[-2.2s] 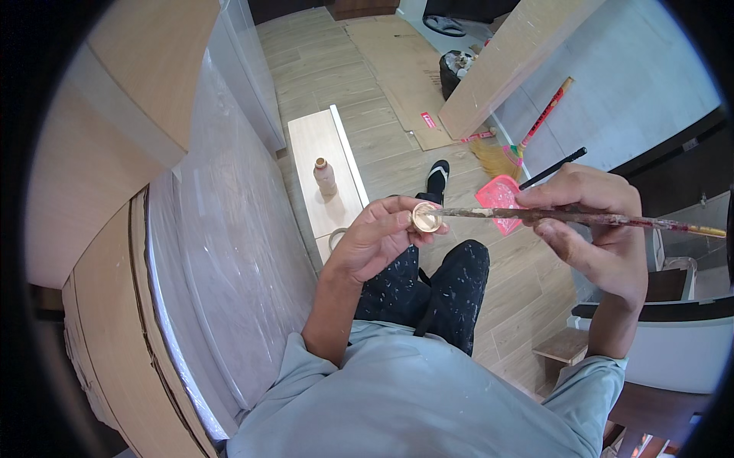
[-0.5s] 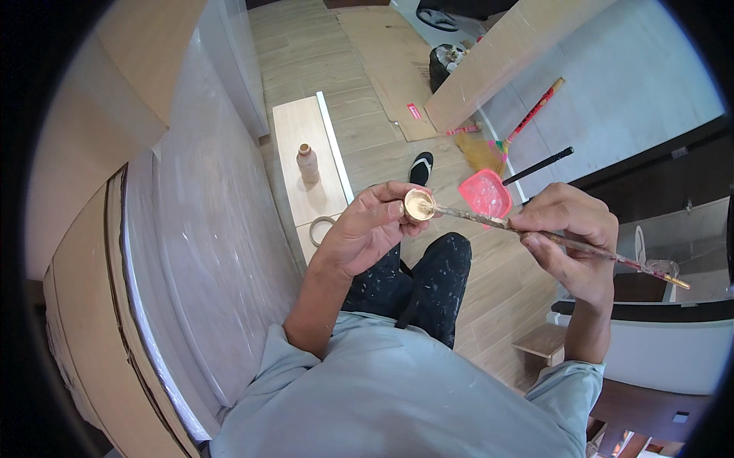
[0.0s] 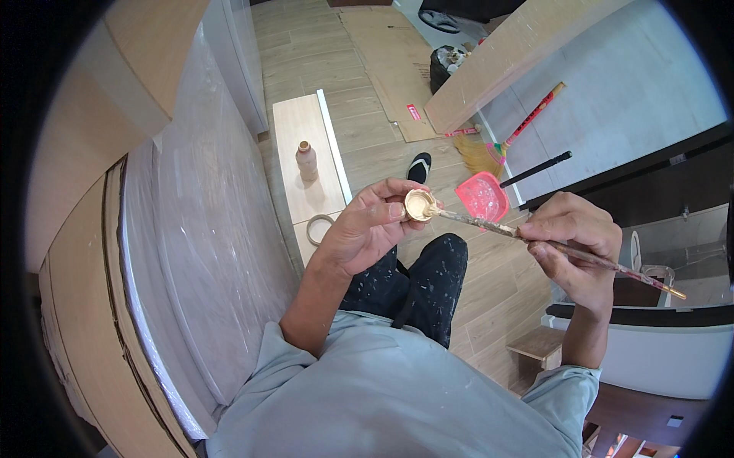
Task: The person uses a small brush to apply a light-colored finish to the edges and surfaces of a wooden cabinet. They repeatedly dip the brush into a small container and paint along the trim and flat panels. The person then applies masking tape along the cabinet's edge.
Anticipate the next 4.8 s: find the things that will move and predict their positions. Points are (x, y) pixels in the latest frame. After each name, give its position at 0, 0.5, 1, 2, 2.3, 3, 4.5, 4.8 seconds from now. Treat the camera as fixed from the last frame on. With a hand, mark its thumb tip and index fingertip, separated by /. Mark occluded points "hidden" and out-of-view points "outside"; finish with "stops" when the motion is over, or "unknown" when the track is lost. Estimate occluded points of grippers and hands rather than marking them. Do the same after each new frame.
thin paint-stained paintbrush: (560, 246) (565, 248) (554, 239) (542, 223) (309, 276) (275, 241) (304, 284) (305, 279)
small round cap of beige paint: (420, 205) (422, 206) (417, 196) (380, 161) (364, 154) (354, 150) hidden hidden
left hand: (392, 204)/(417, 186) (396, 208)/(419, 187) (394, 204)/(416, 177) (358, 171)/(375, 148) (342, 160)/(360, 137) (334, 158)/(351, 137) (337, 165)/(349, 147) (334, 162)/(349, 140)
right hand: (530, 250)/(525, 229) (542, 250)/(538, 227) (533, 231)/(525, 218) (454, 243)/(361, 115) (262, 176)/(147, 184) (215, 154)/(147, 155) (234, 187)/(180, 182) (232, 188)/(179, 180)

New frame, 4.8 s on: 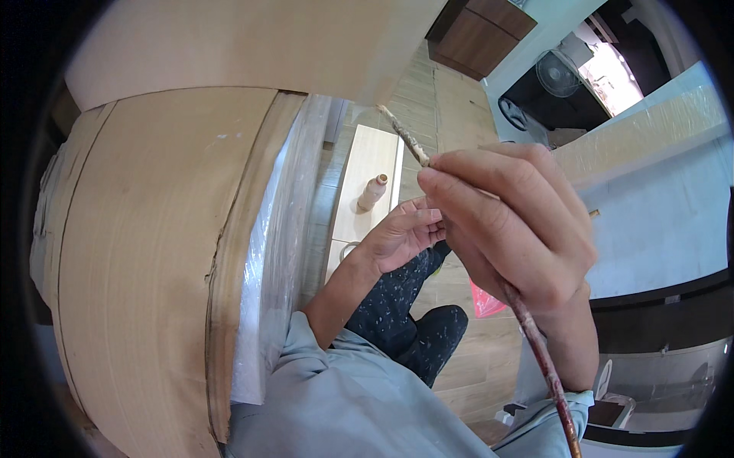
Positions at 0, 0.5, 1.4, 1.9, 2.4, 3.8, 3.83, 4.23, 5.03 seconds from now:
thin paint-stained paintbrush: (501, 278) (525, 264) (500, 282) (503, 277) (511, 275) (582, 225) (585, 231) (482, 282) (395, 223)
small round cap of beige paint: hidden (452, 209) hidden hidden (448, 208) (451, 211) (451, 211) (448, 211) (434, 209)
left hand: (435, 207)/(450, 197) (437, 201)/(452, 193) (432, 206)/(451, 196) (436, 206)/(452, 197) (433, 205)/(450, 197) (435, 210)/(451, 200) (435, 211)/(451, 200) (433, 211)/(448, 204) (418, 207)/(435, 201)
right hand: (449, 200)/(443, 174) (460, 171)/(456, 149) (437, 217)/(436, 179) (453, 197)/(445, 171) (448, 201)/(448, 169) (551, 214)/(573, 187) (558, 242)/(584, 220) (467, 308)/(473, 279) (398, 255)/(385, 203)

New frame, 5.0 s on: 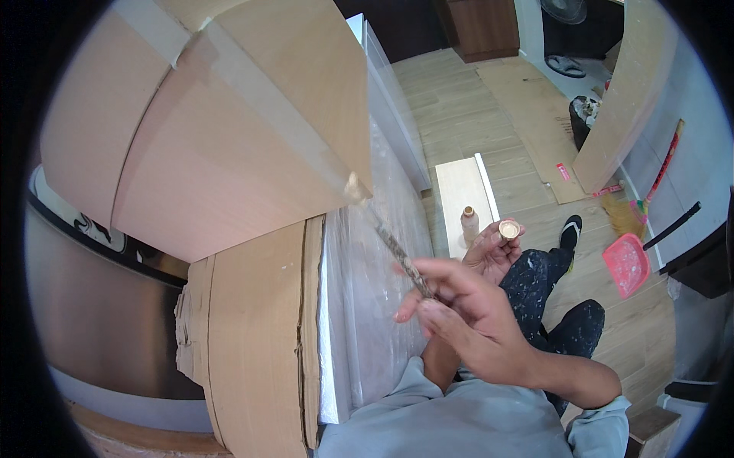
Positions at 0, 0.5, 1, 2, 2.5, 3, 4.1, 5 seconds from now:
thin paint-stained paintbrush: (419, 284) (379, 262) (376, 241) (383, 252) (398, 265) (406, 278) (414, 283) (408, 275)
right hand: (427, 309)/(407, 271) (383, 273)/(358, 245) (381, 248)/(358, 229) (389, 259)/(362, 242) (403, 269)/(376, 254) (410, 279)/(385, 266) (420, 289)/(396, 276) (411, 282)/(387, 267)

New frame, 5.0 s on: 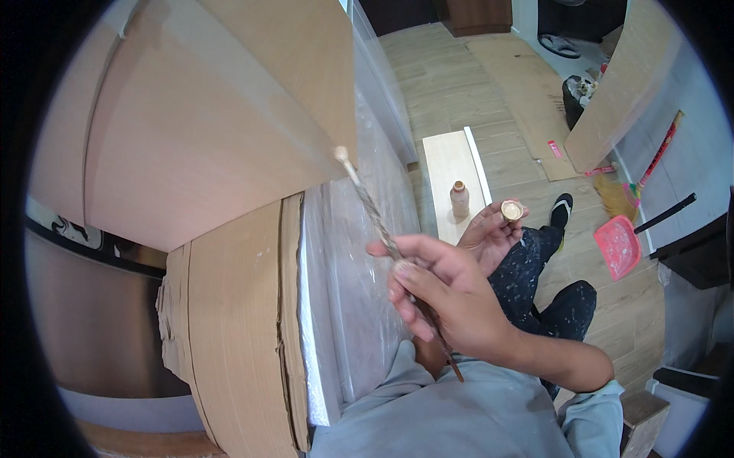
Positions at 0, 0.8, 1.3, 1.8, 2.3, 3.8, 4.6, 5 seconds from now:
thin paint-stained paintbrush: (398, 259) (667, 255) (659, 253) (659, 254) (664, 257) (308, 231) (310, 224) (301, 223)
small round cap of beige paint: (512, 211) (542, 241) (548, 245) (547, 244) (546, 240) hidden hidden hidden
left hand: (493, 215)/(511, 199) (523, 247)/(539, 222) (531, 251)/(546, 226) (529, 250)/(545, 226) (528, 246)/(543, 223) (474, 247)/(483, 234) stops
right hand: (402, 267)/(374, 250) (650, 270)/(648, 246) (636, 276)/(630, 246) (638, 266)/(634, 245) (648, 270)/(645, 252) (308, 249)/(298, 217) (300, 218)/(292, 193) (299, 225)/(291, 195)

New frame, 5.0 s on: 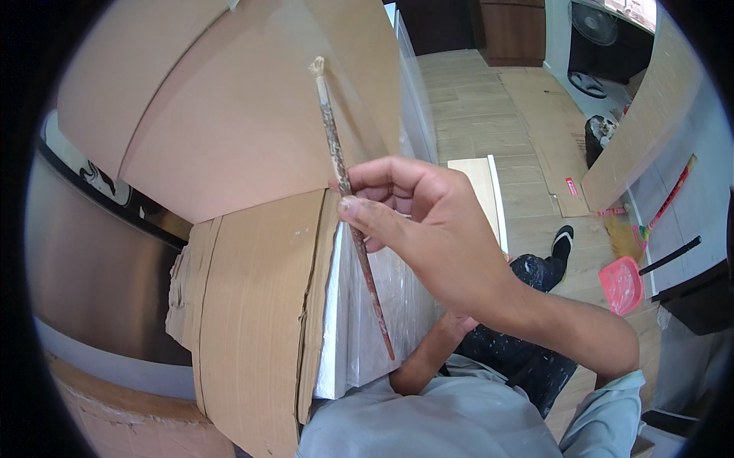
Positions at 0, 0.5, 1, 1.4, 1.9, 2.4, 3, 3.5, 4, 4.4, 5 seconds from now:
thin paint-stained paintbrush: (349, 206) (347, 204) (363, 213) (372, 220) (384, 231) (346, 211) (357, 222) (362, 223) (356, 213) (362, 222) (377, 236)
right hand: (350, 206)/(342, 183) (348, 201)/(342, 179) (362, 201)/(351, 188) (371, 210)/(360, 198) (383, 227)/(373, 211) (340, 235)/(345, 193) (340, 217)/(342, 198) (342, 217)/(342, 197) (337, 204)/(335, 188) (344, 212)/(341, 196) (363, 228)/(358, 214)

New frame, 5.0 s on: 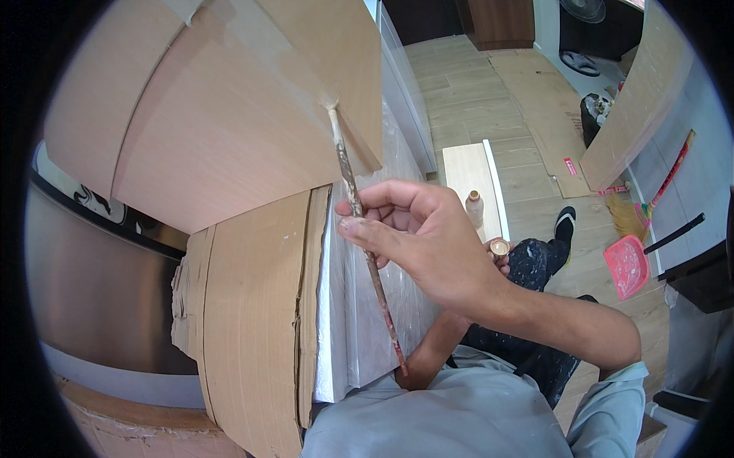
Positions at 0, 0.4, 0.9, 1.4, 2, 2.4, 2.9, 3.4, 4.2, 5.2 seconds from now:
thin paint-stained paintbrush: (364, 235) (372, 245) (338, 218) (357, 232) (370, 241) (381, 251) (339, 220) (320, 201) (325, 206) (365, 245)
right hand: (348, 228)/(344, 213) (356, 251)/(351, 231) (316, 216)/(317, 196) (340, 226)/(338, 207) (353, 235)/(353, 227) (369, 246)/(365, 236) (336, 241)/(331, 212) (303, 201)/(311, 191) (306, 196)/(309, 183) (347, 240)/(347, 219)

